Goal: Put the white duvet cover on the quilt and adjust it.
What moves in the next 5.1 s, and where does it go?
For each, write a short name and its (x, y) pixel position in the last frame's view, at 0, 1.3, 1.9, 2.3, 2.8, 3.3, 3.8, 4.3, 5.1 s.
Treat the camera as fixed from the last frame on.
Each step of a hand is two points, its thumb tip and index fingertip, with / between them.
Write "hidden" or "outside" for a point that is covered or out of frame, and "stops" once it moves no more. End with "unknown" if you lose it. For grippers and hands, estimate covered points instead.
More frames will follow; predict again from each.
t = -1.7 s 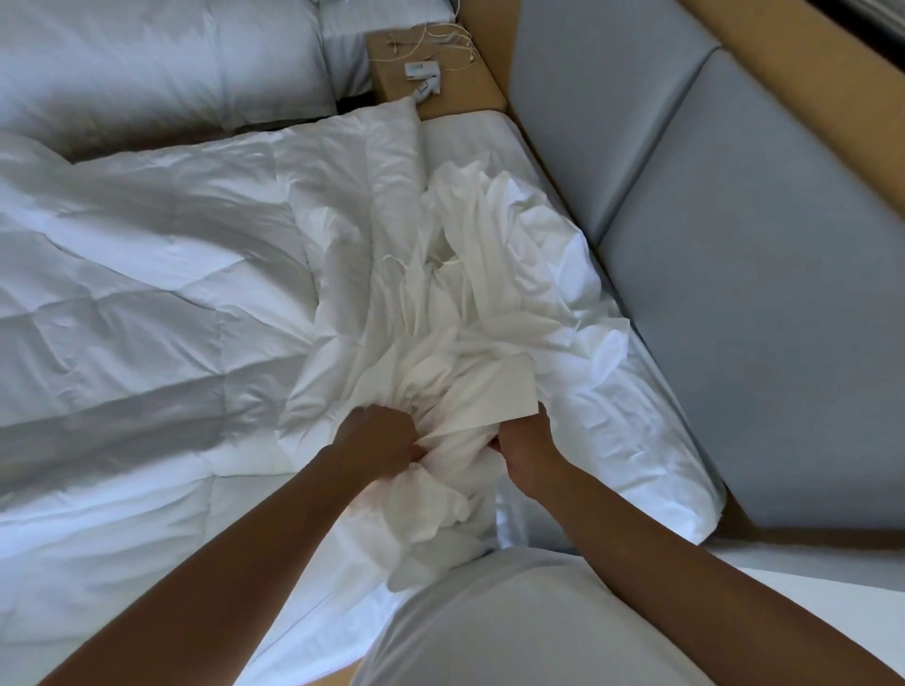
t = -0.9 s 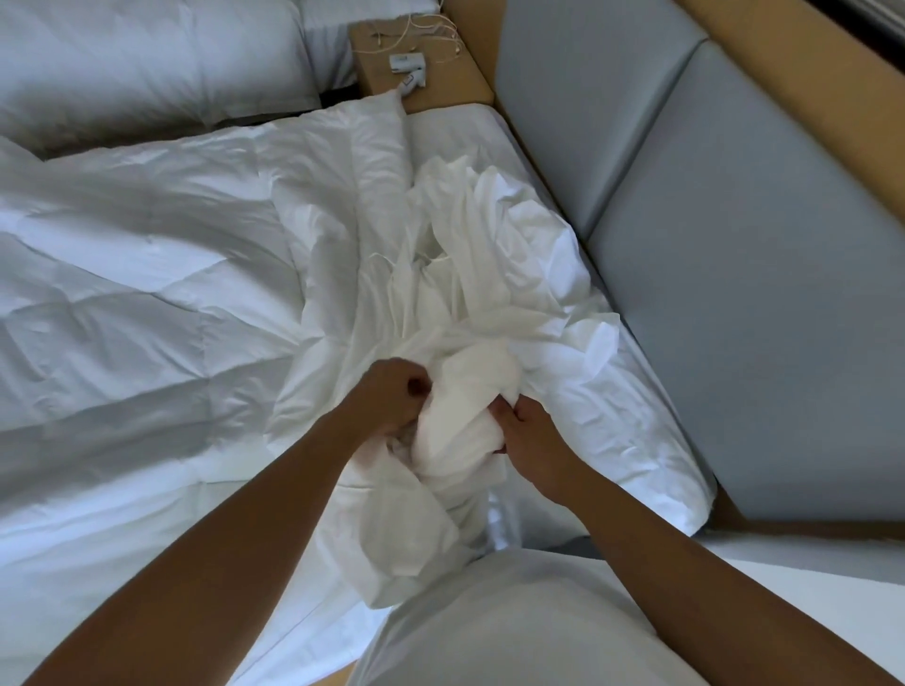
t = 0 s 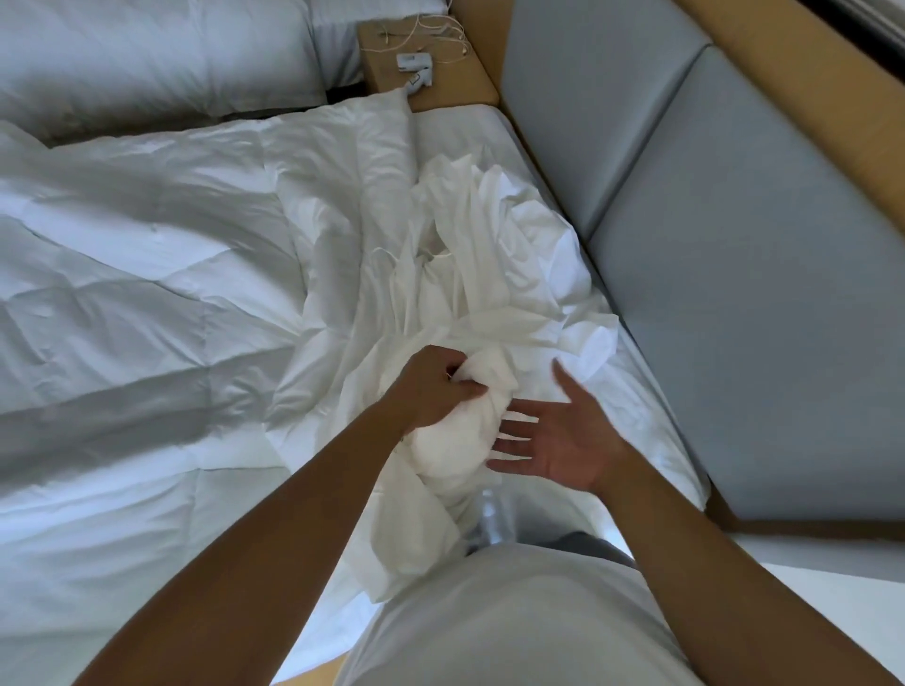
white duvet cover: (460, 332) (484, 457) (471, 462) (461, 476) (468, 468) (459, 473) (462, 470) (453, 477) (408, 518)
left hand: (481, 387)/(456, 397) (243, 652)/(212, 682) (431, 573)/(429, 554) (296, 539)/(269, 534) (349, 592)/(346, 585) (511, 581)/(512, 554) (441, 596)/(427, 562) (454, 624)/(445, 585) (264, 649)/(267, 645)
right hand: (528, 367)/(486, 413) (607, 566)/(605, 561) (566, 569)/(576, 553) (584, 554)/(584, 553) (595, 551)/(592, 548) (590, 551)/(588, 548) (585, 554)/(581, 551) (578, 550)/(594, 540) (401, 597)/(416, 585)

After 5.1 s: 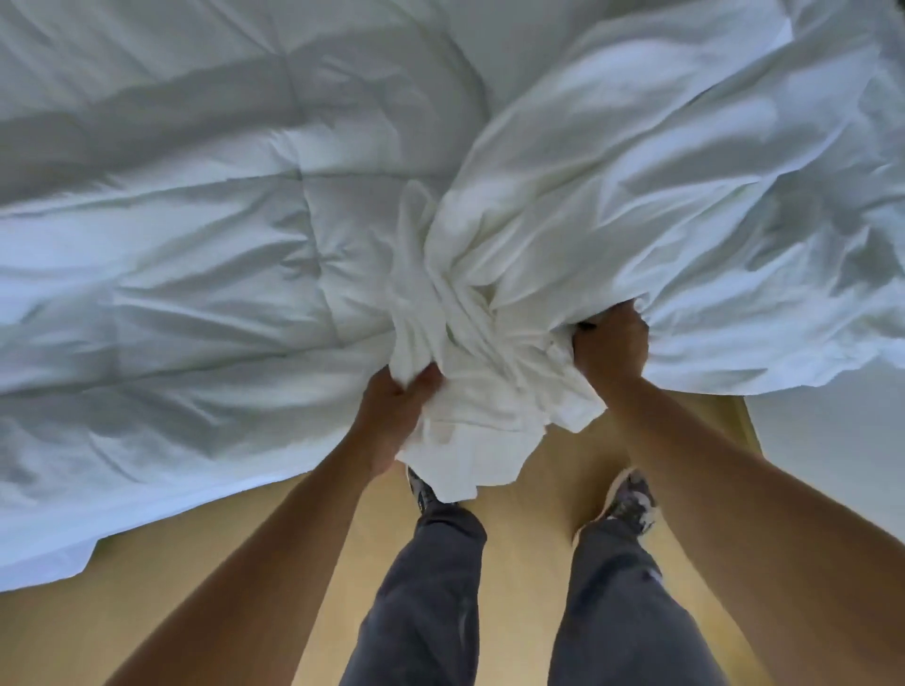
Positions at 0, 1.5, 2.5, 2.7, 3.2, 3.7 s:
white duvet cover: (622, 212) (450, 361) (398, 305) (407, 323) (493, 315) (473, 296)
left hand: (438, 370)/(433, 373) (216, 455)/(218, 442) (276, 365)/(286, 344) (253, 321)/(258, 297) (445, 369)/(484, 323) (378, 272)/(374, 263)
right hand: (589, 331)/(605, 319) (247, 504)/(268, 517) (178, 410)/(172, 416) (386, 429)/(394, 434) (333, 447)/(316, 445) (351, 411)/(333, 416)

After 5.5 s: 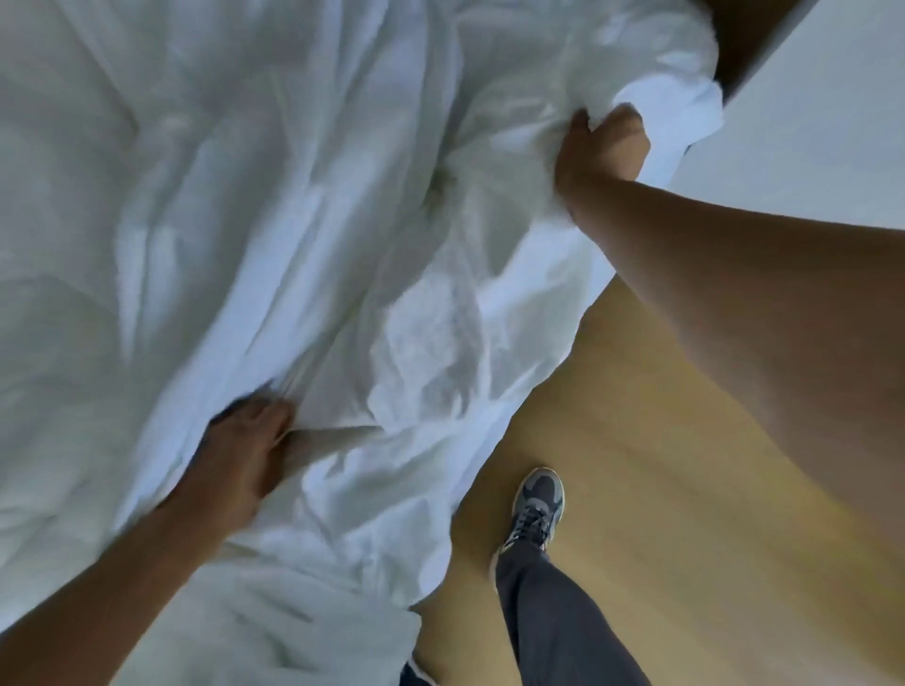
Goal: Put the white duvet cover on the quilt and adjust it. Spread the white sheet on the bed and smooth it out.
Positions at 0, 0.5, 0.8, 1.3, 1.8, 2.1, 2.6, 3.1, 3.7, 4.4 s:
white duvet cover: (382, 269) (362, 291) (341, 313) (317, 383) (297, 435) (250, 538) (244, 587) outside outside hidden
left hand: (296, 432)/(281, 443) (353, 541)/(382, 486) (241, 667)/(290, 592) (324, 641)/(337, 572) outside/(334, 673) outside outside outside outside unknown

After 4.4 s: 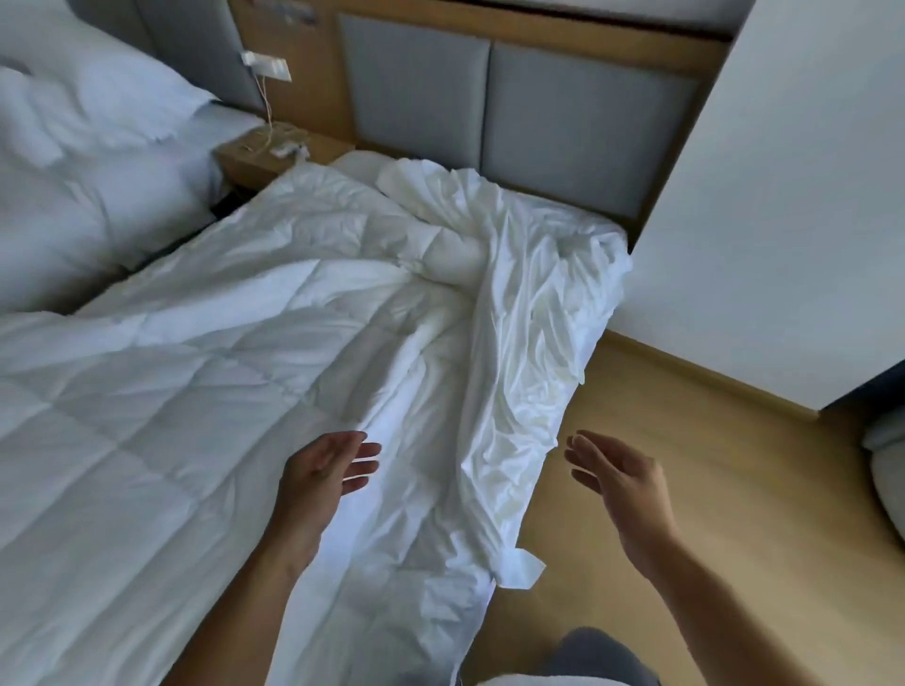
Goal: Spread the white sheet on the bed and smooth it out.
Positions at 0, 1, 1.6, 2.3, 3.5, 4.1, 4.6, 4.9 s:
right hand: (575, 441)/(570, 438) outside unknown

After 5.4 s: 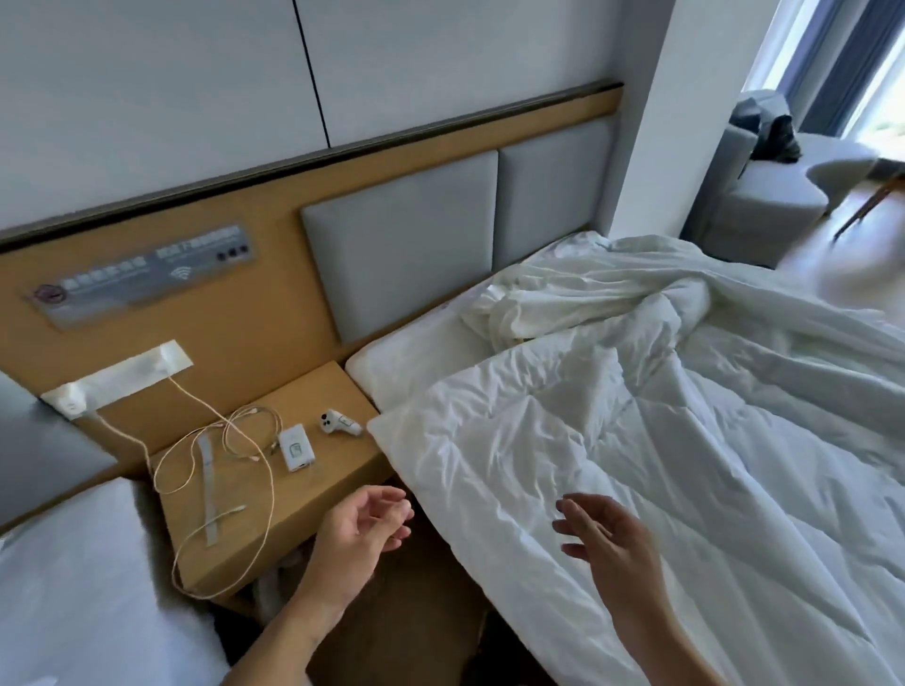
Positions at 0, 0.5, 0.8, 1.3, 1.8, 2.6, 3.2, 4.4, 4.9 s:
white duvet cover: (636, 280) (636, 280) (636, 280) (571, 282) (564, 259) (589, 243) (603, 266) (611, 271) (617, 257)
white quilt: (693, 481) (693, 481) (693, 481) (693, 481) (693, 481) (693, 481) (693, 481) (696, 424) (687, 414)
left hand: (405, 505)/(405, 498) (470, 367)/(460, 349) (507, 349)/(500, 335) (503, 301)/(503, 294) (489, 282)/(492, 284) (478, 264)/(471, 276) (576, 309)/(581, 297) (606, 328)/(619, 328) (634, 300)/(637, 301)
right hand: (565, 505)/(561, 502) (524, 354)/(526, 349) (506, 353)/(511, 345) (505, 339)/(509, 335) (481, 295)/(491, 294) (508, 296)/(507, 299) (606, 311)/(642, 311) (660, 304)/(663, 320) (660, 294)/(653, 299)

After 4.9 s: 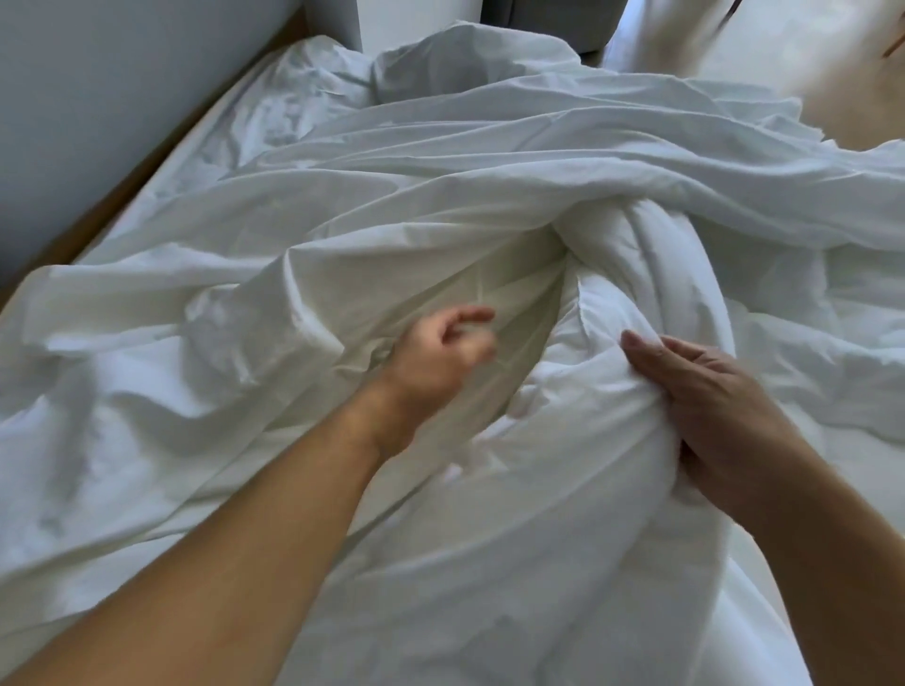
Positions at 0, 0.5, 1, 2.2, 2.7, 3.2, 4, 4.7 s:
white duvet cover: (396, 233) (396, 233) (298, 235) (45, 423) outside outside outside outside
white quilt: (651, 495) (625, 469) (504, 484) outside outside outside outside outside
left hand: (513, 346)/(513, 325) (437, 373)/(459, 335) (130, 378)/(73, 322) outside outside outside outside outside
right hand: (618, 335)/(587, 351) (515, 268)/(568, 296) (438, 269)/(445, 286) (283, 517)/(306, 465) (185, 537)/(226, 481) outside/(155, 656) outside/(93, 677) outside

